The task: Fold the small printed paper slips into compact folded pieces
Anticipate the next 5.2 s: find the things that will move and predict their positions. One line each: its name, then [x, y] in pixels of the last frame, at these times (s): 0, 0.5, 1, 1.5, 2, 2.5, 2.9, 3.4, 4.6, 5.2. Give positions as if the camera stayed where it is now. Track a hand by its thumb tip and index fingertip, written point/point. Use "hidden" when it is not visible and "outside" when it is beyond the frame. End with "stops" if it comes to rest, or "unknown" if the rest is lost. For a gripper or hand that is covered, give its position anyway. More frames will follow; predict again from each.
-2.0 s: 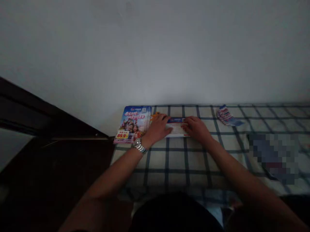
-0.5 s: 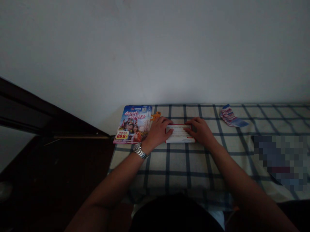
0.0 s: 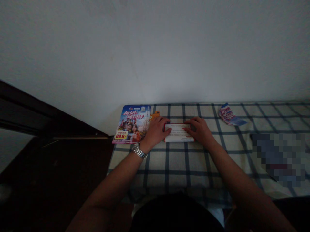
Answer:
left hand: [170, 129]/[170, 123] [170, 129]/[170, 122] [170, 128]/[170, 122] [170, 129]/[169, 124] [170, 129]/[169, 124] [170, 129]/[169, 123] [172, 130]/[176, 129] [178, 136]/[181, 130] [178, 139]/[182, 130] [178, 139]/[181, 129]
right hand: [186, 128]/[184, 123] [186, 128]/[185, 123] [186, 128]/[185, 123] [186, 128]/[185, 123] [186, 128]/[185, 123] [186, 128]/[185, 123] [185, 128]/[182, 126] [186, 127]/[183, 127] [181, 137]/[177, 129] [180, 140]/[178, 128]

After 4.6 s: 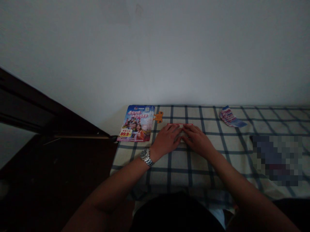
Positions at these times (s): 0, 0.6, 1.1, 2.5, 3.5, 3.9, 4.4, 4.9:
left hand: [181, 138]/[184, 129] [181, 138]/[183, 129] [180, 141]/[183, 129] [179, 141]/[183, 129] [178, 140]/[182, 135] [181, 145]/[185, 137] [182, 146]/[186, 137] [181, 146]/[184, 135]

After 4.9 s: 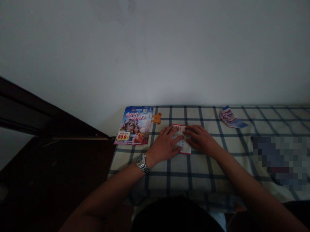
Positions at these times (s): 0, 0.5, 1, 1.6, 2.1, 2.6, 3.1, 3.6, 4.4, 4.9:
left hand: [181, 148]/[183, 138] [182, 148]/[185, 139] [182, 147]/[187, 140] [183, 149]/[190, 143] [182, 148]/[190, 143] [183, 148]/[190, 143] [183, 148]/[190, 143] [182, 148]/[187, 141] stops
right hand: [188, 140]/[183, 133] [188, 140]/[183, 132] [191, 139]/[191, 138] [192, 137]/[190, 137] [192, 125]/[191, 126] [193, 132]/[192, 133] [193, 137]/[191, 137] [192, 144]/[190, 138] [193, 150]/[190, 139] [193, 133]/[193, 133]

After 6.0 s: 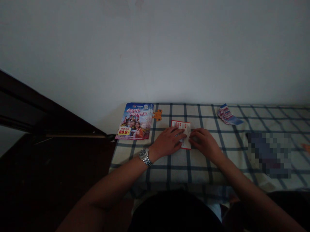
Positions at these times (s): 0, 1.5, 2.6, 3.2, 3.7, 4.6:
red and white printed paper slip: [181, 135] [181, 134] [180, 134] [177, 131] stops
left hand: [182, 143]/[186, 137] [181, 143]/[186, 137] [181, 142]/[185, 136] [179, 139]/[183, 133] [179, 139]/[183, 132] [178, 140]/[180, 135]
right hand: [191, 139]/[190, 138] [192, 127]/[191, 127] [192, 135]/[190, 133] [188, 137]/[186, 135] [188, 144]/[186, 136] [190, 138]/[186, 137]

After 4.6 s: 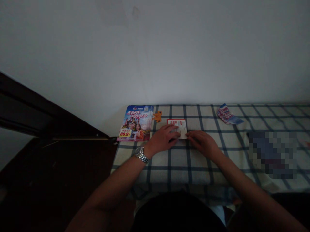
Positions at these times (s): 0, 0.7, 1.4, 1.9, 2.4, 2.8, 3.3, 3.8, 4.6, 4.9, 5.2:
left hand: [178, 140]/[180, 136] [178, 138]/[178, 130] [173, 128]/[174, 121] [174, 129]/[175, 123] [173, 131]/[174, 123] [172, 131]/[175, 124] [174, 131]/[174, 128] stops
right hand: [190, 139]/[186, 138] [188, 135]/[186, 134] [186, 129]/[187, 132] [184, 128]/[187, 127] [184, 129]/[184, 123] [184, 129]/[185, 125] [184, 127]/[184, 124] [183, 126]/[182, 125] [183, 127]/[183, 128] stops

